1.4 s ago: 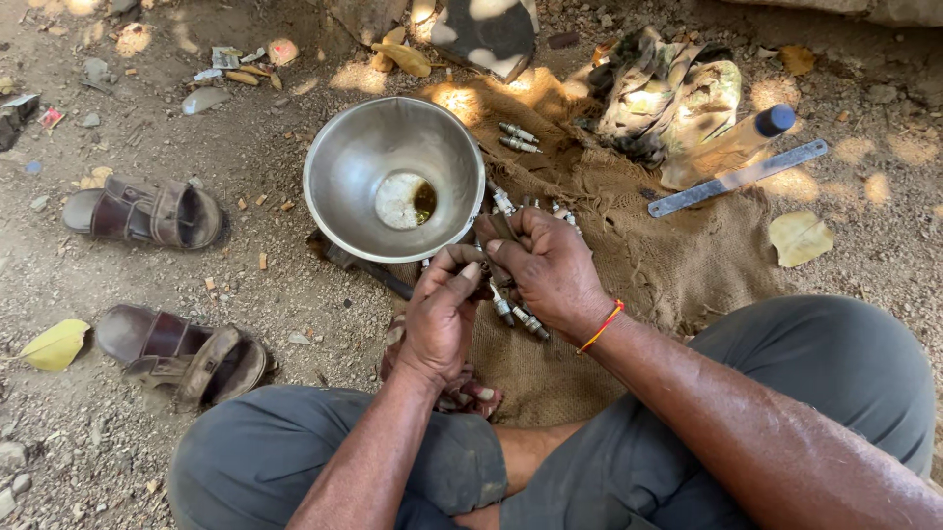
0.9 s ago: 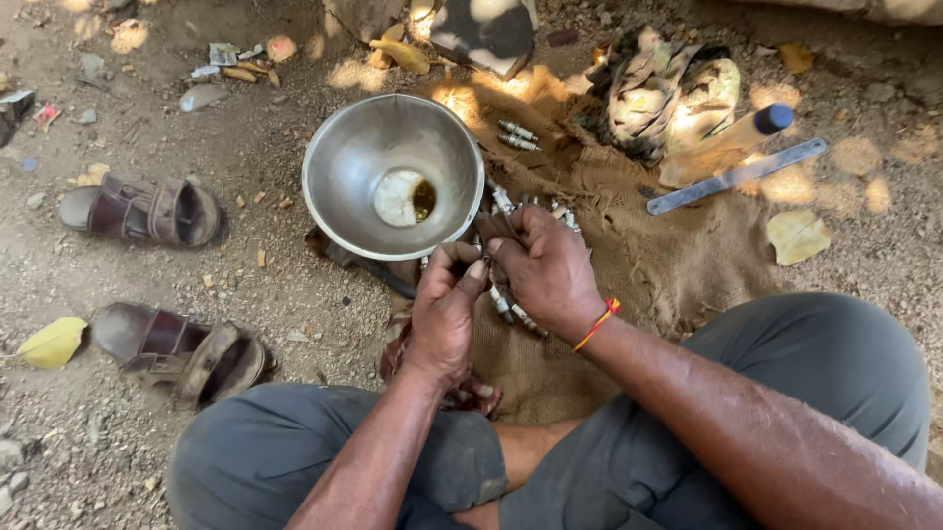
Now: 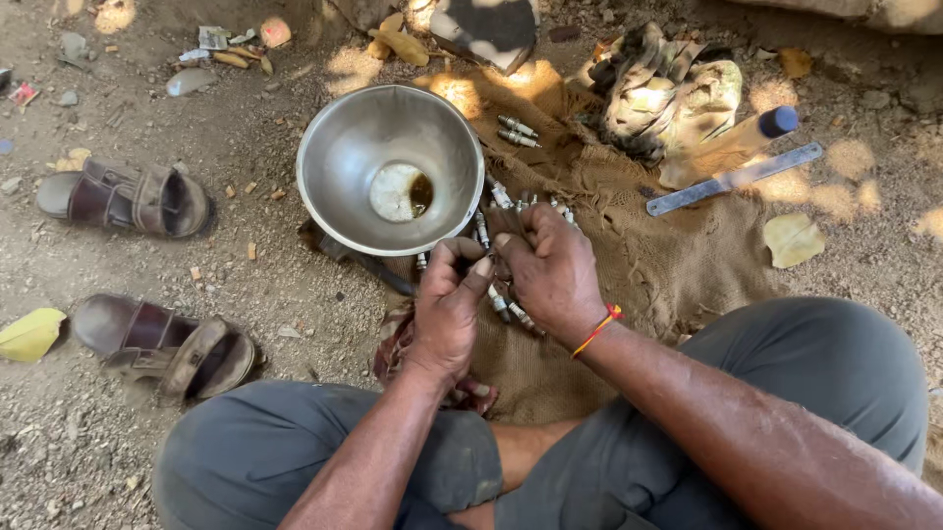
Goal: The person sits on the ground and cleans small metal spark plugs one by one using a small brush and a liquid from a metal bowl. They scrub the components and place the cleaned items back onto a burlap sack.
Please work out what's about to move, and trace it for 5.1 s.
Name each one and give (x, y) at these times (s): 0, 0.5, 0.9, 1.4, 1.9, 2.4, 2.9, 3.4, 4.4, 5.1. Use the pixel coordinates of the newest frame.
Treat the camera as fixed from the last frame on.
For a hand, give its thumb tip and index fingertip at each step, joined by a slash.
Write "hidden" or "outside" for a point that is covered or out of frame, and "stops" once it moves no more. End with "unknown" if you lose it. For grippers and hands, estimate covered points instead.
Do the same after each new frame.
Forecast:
small metal spark plug: (485, 261) (484, 254) (477, 250) (478, 245) (475, 251) (477, 246) (475, 247) (465, 245) (468, 251) (471, 255)
folded brown sandpaper strip: (502, 227) (508, 229) (536, 192) (526, 195) (522, 203) (503, 226) (496, 232) (531, 198) (497, 229) (490, 219)
left hand: (492, 259)/(487, 253) (487, 258)/(486, 250) (458, 246)/(474, 231) (466, 245)/(487, 238) (487, 248)/(489, 233) (482, 249)/(480, 236) (477, 250)/(473, 242) (478, 240)/(468, 225) (482, 258)/(463, 226) (487, 249)/(488, 241)
right hand: (500, 245)/(511, 238) (502, 250)/(512, 240) (523, 209)/(518, 198) (513, 213)/(513, 209) (509, 221)/(507, 215) (503, 238)/(506, 226) (503, 240)/(508, 226) (514, 217)/(511, 201) (488, 238)/(486, 247) (488, 236)/(488, 233)

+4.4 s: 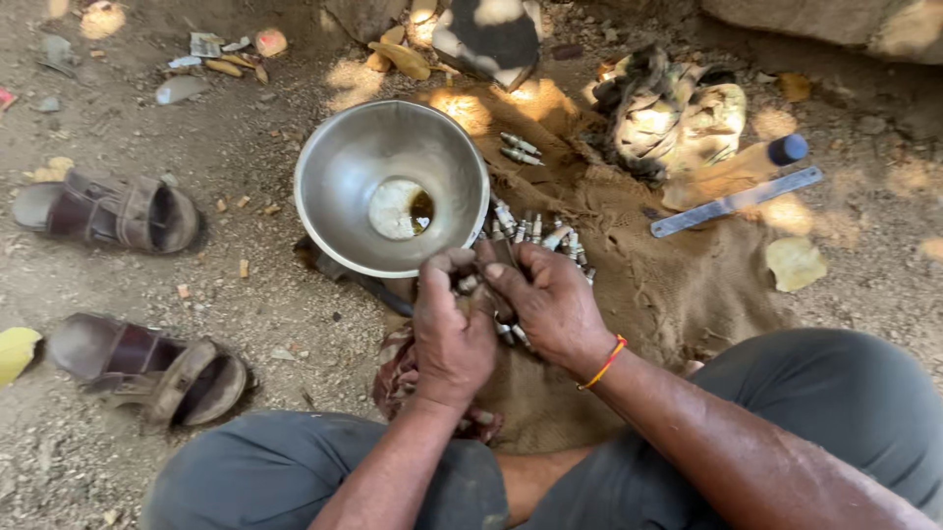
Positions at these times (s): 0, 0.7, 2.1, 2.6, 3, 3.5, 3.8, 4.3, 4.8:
small metal spark plug: (469, 281) (471, 285) (486, 282) (497, 285) (488, 280) (498, 291) (474, 280) stops
folded brown sandpaper strip: (498, 258) (491, 248) (531, 229) (499, 254) (514, 233) (489, 250) (514, 229) (491, 241) (474, 254)
left hand: (483, 288)/(464, 256) (488, 279)/(488, 270) (478, 277)/(494, 277) (501, 291)/(505, 286) (482, 283)/(490, 273) (501, 295)/(506, 300) (467, 281)/(478, 275) (476, 281)/(491, 281) (471, 284)/(484, 277)
right hand: (489, 268)/(487, 276) (489, 266)/(489, 262) (514, 239)/(508, 247) (501, 261)/(514, 270) (507, 247)/(502, 252) (498, 264)/(508, 266) (503, 245)/(497, 251) (493, 253)/(492, 261) (478, 267)/(482, 271)

